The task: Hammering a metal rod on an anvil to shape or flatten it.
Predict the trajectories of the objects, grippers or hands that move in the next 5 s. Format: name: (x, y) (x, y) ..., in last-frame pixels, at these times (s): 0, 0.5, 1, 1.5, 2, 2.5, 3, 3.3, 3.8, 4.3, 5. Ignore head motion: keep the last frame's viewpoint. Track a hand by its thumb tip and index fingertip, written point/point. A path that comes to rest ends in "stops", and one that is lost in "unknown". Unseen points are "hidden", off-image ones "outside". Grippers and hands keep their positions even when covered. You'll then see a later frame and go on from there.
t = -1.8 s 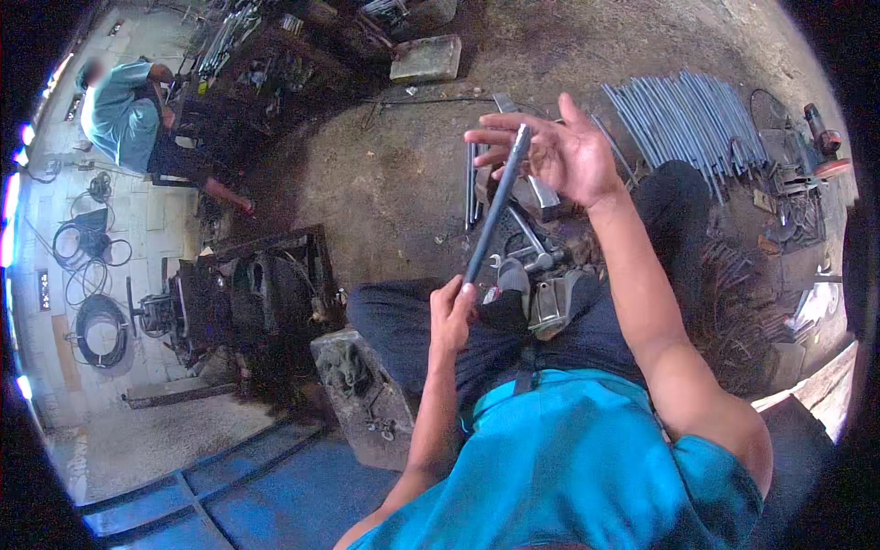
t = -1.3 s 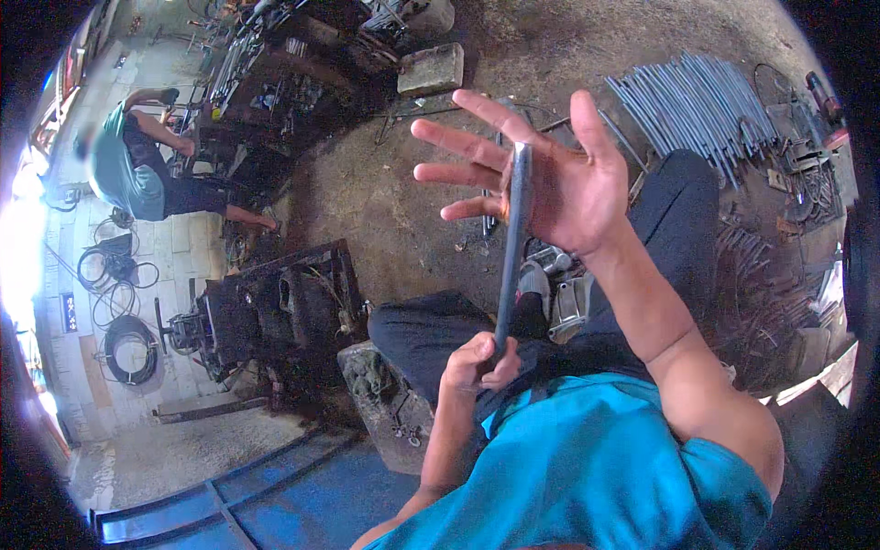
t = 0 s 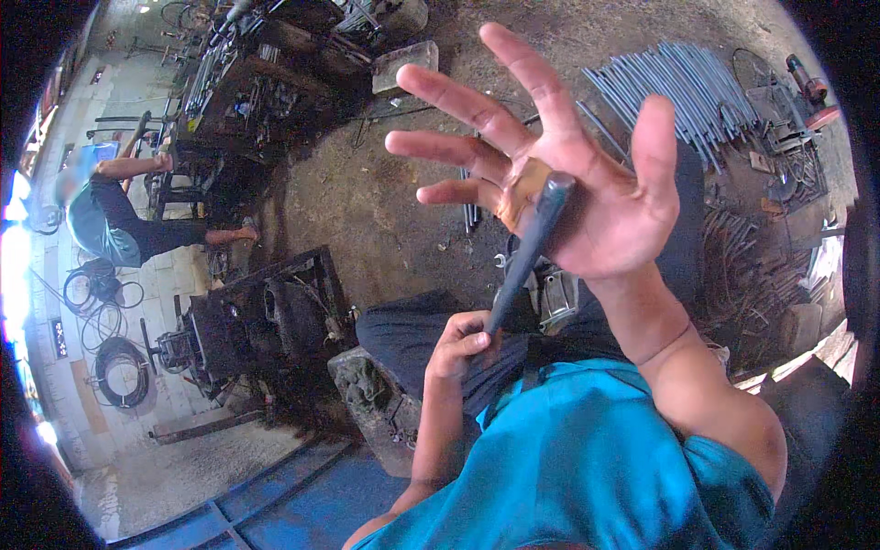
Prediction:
dark steel rod: (520, 272) (521, 284) (522, 288) (527, 271) (507, 268) (499, 265) (507, 246) (511, 244) (501, 242) (515, 238) (526, 245)
left hand: (483, 337)/(499, 335) (494, 335)/(486, 329) (491, 309)/(469, 309) (469, 305)/(440, 312) (431, 314)/(399, 312) (430, 321)/(404, 315) (429, 321)/(426, 326) (433, 322)/(440, 341) (428, 325)/(439, 340) (449, 325)/(454, 343) (462, 331)/(464, 346)
right hand: (664, 94)/(490, 33) (700, 114)/(552, 28) (682, 93)/(533, 9) (699, 86)/(568, 3) unknown

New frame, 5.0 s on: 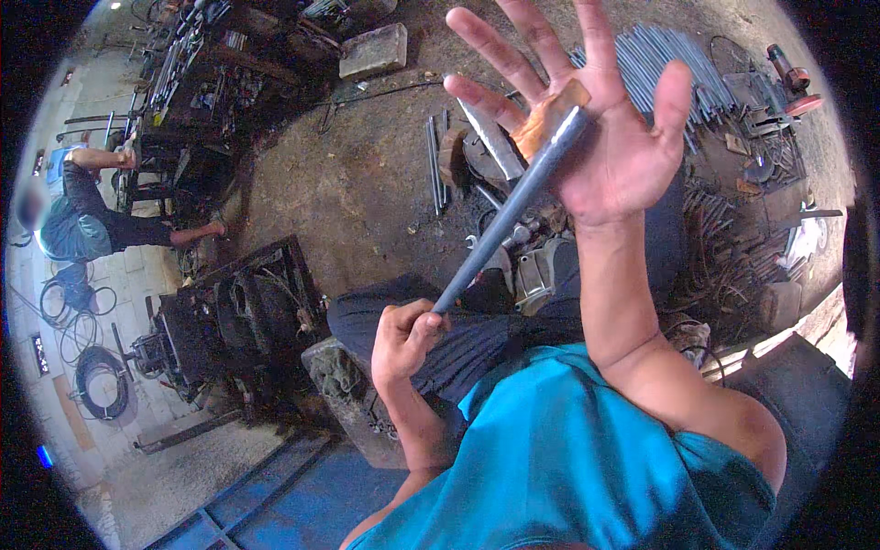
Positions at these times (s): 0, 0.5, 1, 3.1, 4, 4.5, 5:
dark steel rod: (502, 220) (491, 202) (308, 186) (392, 262) (365, 194) (362, 207) (387, 173)
left hand: (439, 312)/(441, 328) (437, 303)/(441, 316) (286, 190)/(274, 175) (293, 317)/(285, 300) (270, 285)/(284, 213) (341, 203)/(350, 196) (370, 160)/(372, 160)

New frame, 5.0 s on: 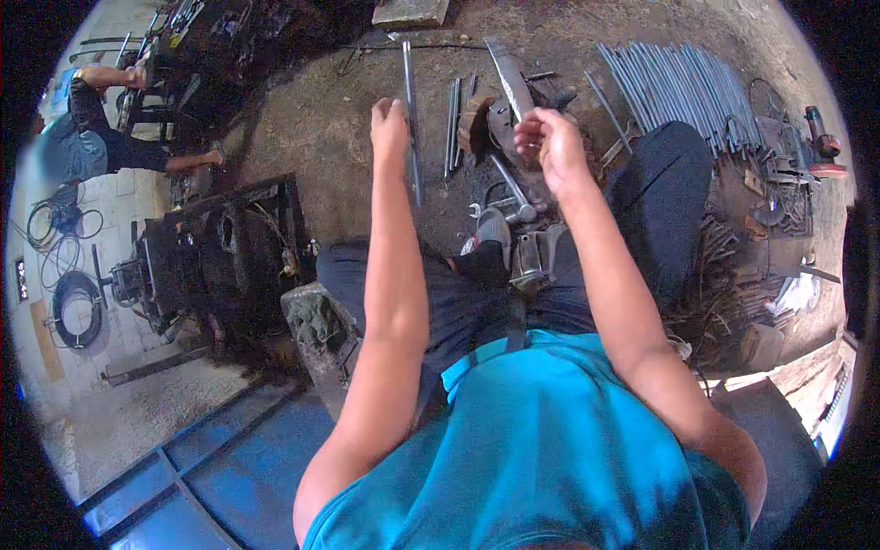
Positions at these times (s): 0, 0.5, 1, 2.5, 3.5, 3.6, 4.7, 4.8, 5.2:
dark steel rod: (413, 124) (434, 115) stops
blue-grey steel rod: (608, 111) (608, 111) (608, 111) (608, 111) (593, 127) (610, 115) (602, 128) (591, 154) (567, 201)
left hand: (404, 103)/(406, 105) (466, 113)/(470, 113) (478, 116)/(482, 117) (502, 89)/(500, 102) (509, 135)/(508, 123) (510, 124)/(509, 111) (491, 159)/(496, 163) (490, 198)/(484, 208) (474, 291)/(464, 311)
right hand: (545, 112)/(534, 120) (563, 106)/(551, 112) (575, 103)/(563, 108) (632, 167)/(642, 164) (600, 188)/(610, 184) (626, 184)/(635, 180) (694, 81)/(686, 86) (695, 99)/(678, 106) (695, 119)/(631, 83)

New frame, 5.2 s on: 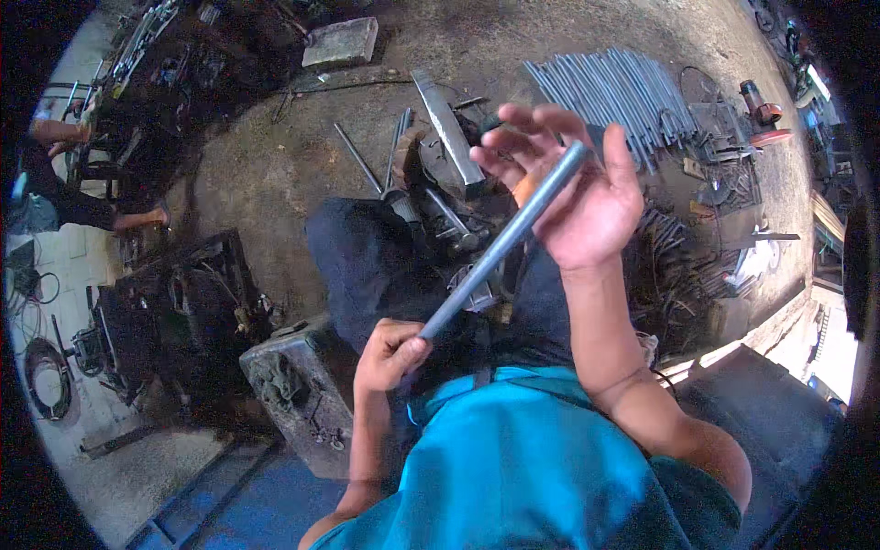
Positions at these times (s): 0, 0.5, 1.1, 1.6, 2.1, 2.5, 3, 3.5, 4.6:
blue-grey steel rod: (503, 245) (489, 266) (490, 278) (483, 274) (490, 268) (473, 271) (439, 279) (453, 280) (504, 249)
left hand: (423, 339)/(418, 358) (413, 357)/(409, 369) (402, 351)/(419, 378) (399, 349)/(417, 380) (361, 347)/(427, 352) (315, 339)/(396, 317) (280, 341)/(351, 314) (269, 321)/(330, 297) (272, 270)/(340, 221)
right hand: (631, 129)/(560, 104) (668, 134)/(526, 73) (695, 154)/(562, 68) unknown

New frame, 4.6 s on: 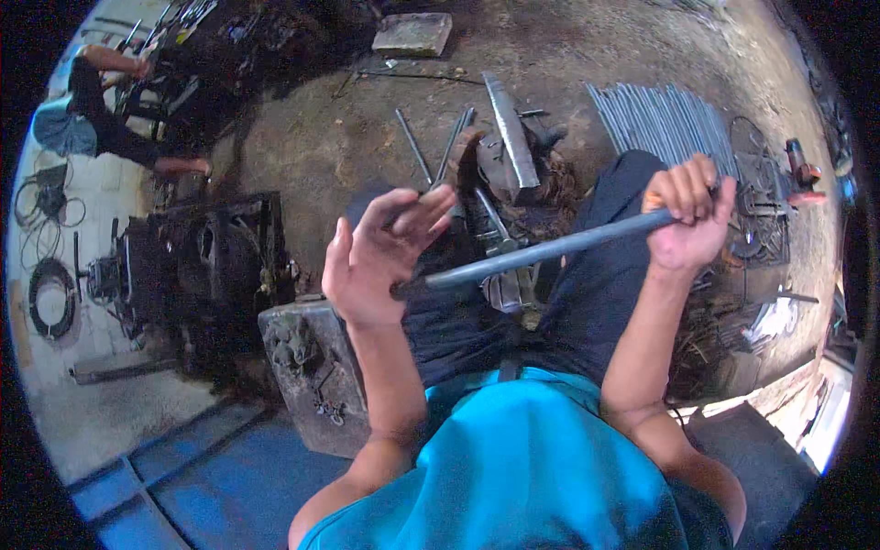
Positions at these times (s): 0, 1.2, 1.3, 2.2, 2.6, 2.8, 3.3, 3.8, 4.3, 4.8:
blue-grey steel rod: (550, 249) (456, 265) (448, 267) (470, 264) (567, 235) (529, 204) (510, 190) (501, 201) (468, 194) (447, 178)
ball-peen hammer with black handle: (545, 142) (545, 142) (545, 142) (545, 142) (545, 142) (545, 142) (545, 142) (550, 150) (554, 175) (561, 180)
left hand: (331, 223)/(407, 190) (216, 308)/(204, 252) (216, 309)/(204, 257) (262, 258)/(287, 225) (517, 299)/(534, 303) (537, 220)/(543, 245) (503, 193)/(508, 224) (496, 206)/(509, 231) (477, 194)/(456, 207) (452, 180)/(431, 184)
right hand: (735, 175)/(715, 186) (740, 195)/(717, 183) (747, 202)/(723, 187) (698, 200)/(614, 140) (673, 110)/(636, 96) (624, 69)/(621, 53) (550, 183)/(553, 176) (537, 129)/(551, 129) (544, 180)/(550, 178) (554, 189)/(574, 162)

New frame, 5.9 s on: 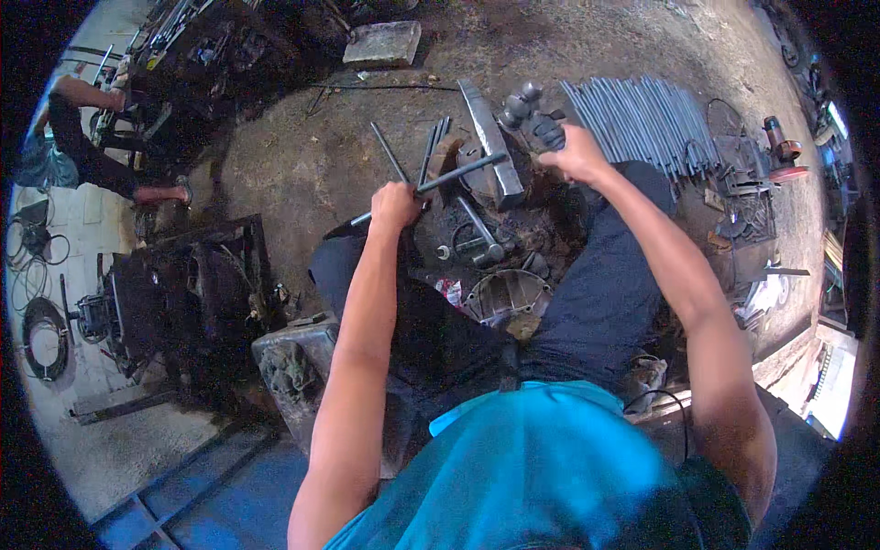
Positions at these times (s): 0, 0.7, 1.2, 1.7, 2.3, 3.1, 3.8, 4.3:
ball-peen hammer with black handle: (536, 122) (520, 153) (520, 156) (526, 158) (548, 67) (618, 16) (566, 57) (540, 80)
left hand: (425, 198)/(407, 199) (419, 202)/(410, 199) (427, 204)/(423, 185) (431, 196)/(423, 191) stops
right hand: (544, 163)/(551, 151) (534, 186)/(540, 175) (543, 181)/(543, 174) (543, 183)/(544, 175) (569, 108)/(573, 95) outside unknown

